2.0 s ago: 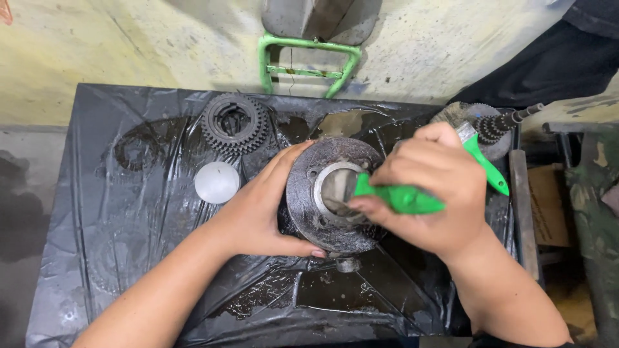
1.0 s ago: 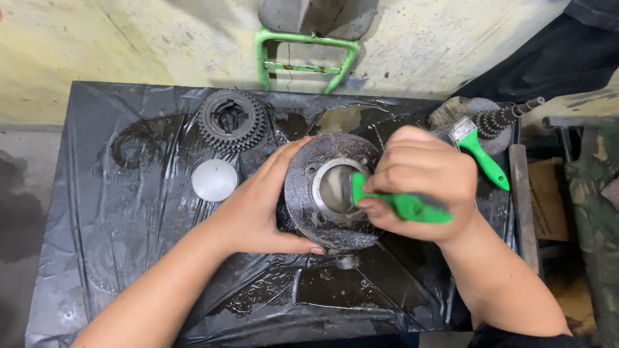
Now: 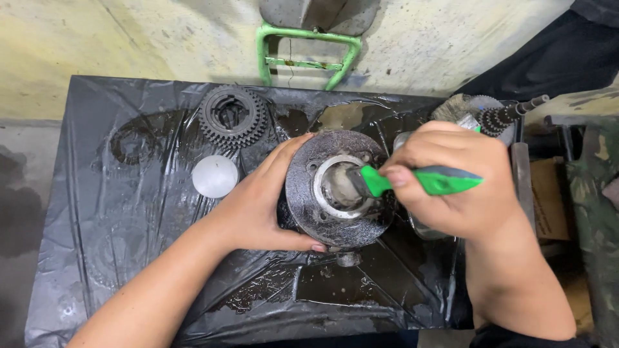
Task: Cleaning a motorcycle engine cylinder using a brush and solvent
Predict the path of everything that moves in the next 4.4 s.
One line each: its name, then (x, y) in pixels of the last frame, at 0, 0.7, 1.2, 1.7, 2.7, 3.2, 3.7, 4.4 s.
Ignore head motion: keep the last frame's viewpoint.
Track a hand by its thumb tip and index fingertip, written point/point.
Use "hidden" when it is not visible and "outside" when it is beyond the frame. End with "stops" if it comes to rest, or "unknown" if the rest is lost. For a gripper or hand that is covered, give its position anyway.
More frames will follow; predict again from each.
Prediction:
green-handled paintbrush: (392, 181) hidden hidden (429, 184) (504, 203) (504, 161) (497, 163) (499, 172)
left hand: (320, 252)/(313, 137) (319, 250)/(313, 135) (320, 252)/(313, 138) (320, 252)/(314, 138) (285, 211)/(304, 128) (284, 206)/(309, 135) (282, 194)/(310, 134) (293, 171)/(293, 131)
right hand: (390, 168)/(393, 182) (470, 141)/(446, 154) (470, 164)/(455, 140) (429, 204)/(421, 183) (505, 211)/(497, 196) (509, 137)/(505, 147) (495, 138)/(483, 150) (499, 158)/(512, 149)

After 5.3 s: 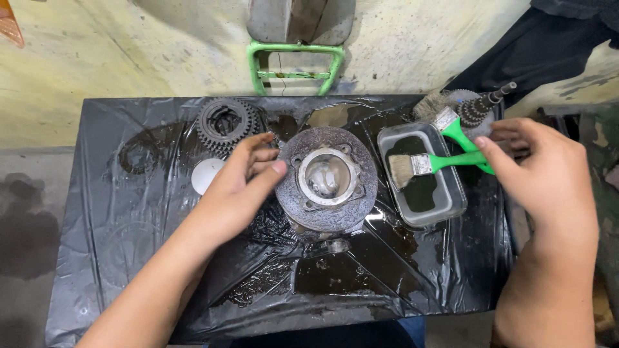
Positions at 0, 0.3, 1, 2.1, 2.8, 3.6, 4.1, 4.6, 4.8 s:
finned metal engine cylinder: (326, 182) (326, 182) (325, 183) (325, 182) (326, 183) (332, 198) (329, 178) (335, 170) (334, 169)
left hand: (280, 166)/(273, 138) (271, 168)/(271, 153) (281, 173)/(282, 179) (285, 169)/(287, 178) (287, 176)/(290, 179) (291, 197)/(287, 178) (294, 212)/(282, 153) (305, 219)/(296, 145) (305, 218)/(295, 146)
right hand: (481, 140)/(489, 131) (422, 148)/(413, 144) (356, 144)/(357, 165) (348, 146)/(349, 155) (348, 155)/(346, 159) (365, 176)/(359, 162) (372, 192)/(367, 145) (376, 210)/(377, 143) (373, 207)/(374, 142)

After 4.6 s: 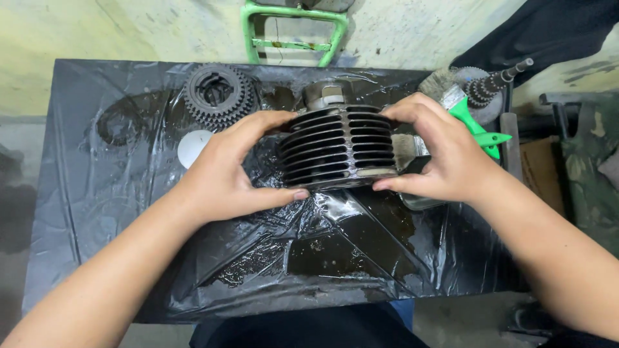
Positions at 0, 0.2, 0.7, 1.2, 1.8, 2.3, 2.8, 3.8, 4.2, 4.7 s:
finned metal engine cylinder: (338, 145) (337, 145) (333, 125) (331, 187) (334, 202) (332, 208) (337, 214) (338, 219) (337, 219) (338, 207)
left hand: (303, 198)/(295, 116) (303, 197)/(294, 117) (302, 173)/(294, 96) (291, 230)/(292, 176) (302, 250)/(292, 206) (322, 220)/(314, 172) (339, 211)/(325, 205) (339, 246)/(331, 242) (340, 248)/(332, 244) (341, 233)/(333, 228)
right hand: (378, 190)/(384, 118) (375, 188)/(380, 117) (372, 169)/(380, 98) (370, 228)/(375, 177) (371, 238)/(376, 199) (369, 242)/(375, 208) (369, 248)/(376, 219) (346, 264)/(334, 189) (332, 262)/(337, 189) (341, 239)/(338, 186)

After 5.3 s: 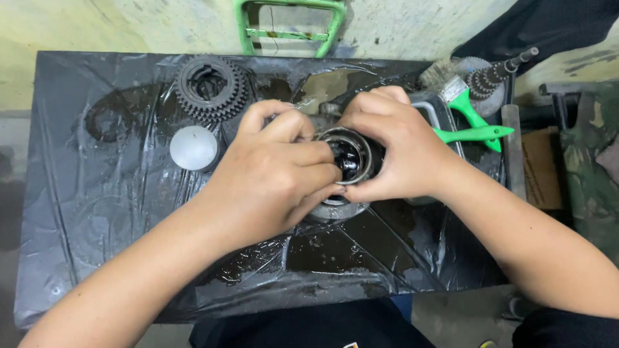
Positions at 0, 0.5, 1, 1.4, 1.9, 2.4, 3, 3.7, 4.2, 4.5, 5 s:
finned metal engine cylinder: (339, 161) (337, 170) (338, 187) (333, 188) (340, 188) (340, 188) (340, 188) (340, 188) (340, 188) (340, 188) (346, 188)
left hand: (344, 179)/(322, 184) (339, 190)/(326, 193) (338, 214)/(324, 210) (334, 232)/(336, 208) (291, 199)/(309, 189) (440, 282)/(437, 280) (558, 239)/(539, 231) (418, 42)/(405, 47) (375, 9)/(347, 5) (360, 209)/(335, 147) (359, 226)/(339, 155)
right hand: (339, 190)/(338, 140) (335, 202)/(337, 149) (337, 224)/(338, 162) (377, 241)/(363, 149) (450, 215)/(401, 150) (367, 242)/(301, 251) (318, 208)/(218, 223) (237, 286)/(228, 194) (351, 258)/(338, 210) (464, 152)/(470, 123) (473, 156)/(488, 126)

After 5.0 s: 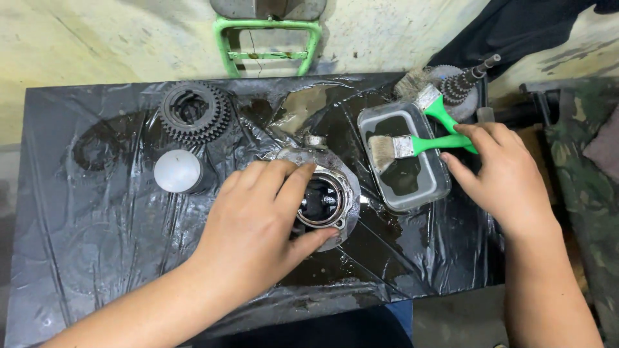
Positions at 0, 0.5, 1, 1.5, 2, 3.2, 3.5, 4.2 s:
finned metal engine cylinder: (317, 198) (317, 198) (314, 198) (310, 194) (313, 192) (308, 183) stops
green-handled paintbrush: (428, 144) (435, 147) (427, 146) (441, 143) (446, 138) (453, 142) (453, 145) (440, 140)
left hand: (336, 235)/(310, 167) (335, 235)/(311, 169) (329, 233)/(318, 171) (315, 234)/(312, 162) (332, 222)/(301, 161) (306, 215)/(323, 147) (307, 216)/(308, 149) (314, 183)/(323, 161)
right hand: (448, 158)/(459, 128) (458, 155)/(459, 140) (424, 155)/(422, 136) (440, 146)/(434, 139) (447, 140)/(440, 135) (464, 131)/(448, 135) (465, 131)/(446, 138) (452, 130)/(438, 134)

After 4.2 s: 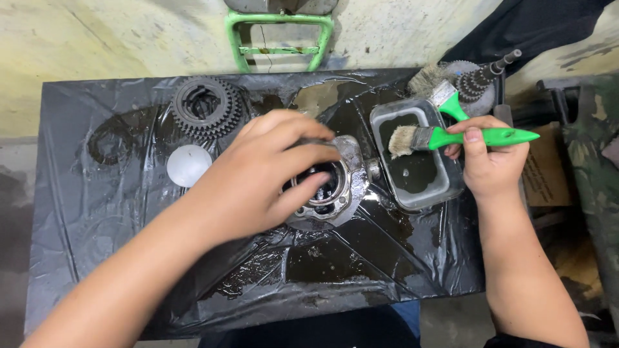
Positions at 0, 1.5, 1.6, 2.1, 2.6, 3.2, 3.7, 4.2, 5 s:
green-handled paintbrush: (458, 138) (461, 137) (459, 138) (458, 139) (458, 141) (464, 138) (469, 139) stops
left hand: (327, 180)/(336, 158) (200, 156)/(213, 139) (180, 180)/(198, 161) (105, 227)/(132, 207) (68, 171)/(110, 158) (214, 124)/(231, 120) (270, 153)/(282, 156) (276, 156)/(284, 159) (272, 166)/(282, 156)
right hand: (468, 128)/(453, 132) (474, 129)/(456, 132) (472, 129)/(455, 132) (471, 133)/(454, 134) (470, 133)/(454, 134) (477, 133)/(459, 132) (482, 126)/(464, 133) (488, 126)/(466, 134) (488, 129)/(468, 132)

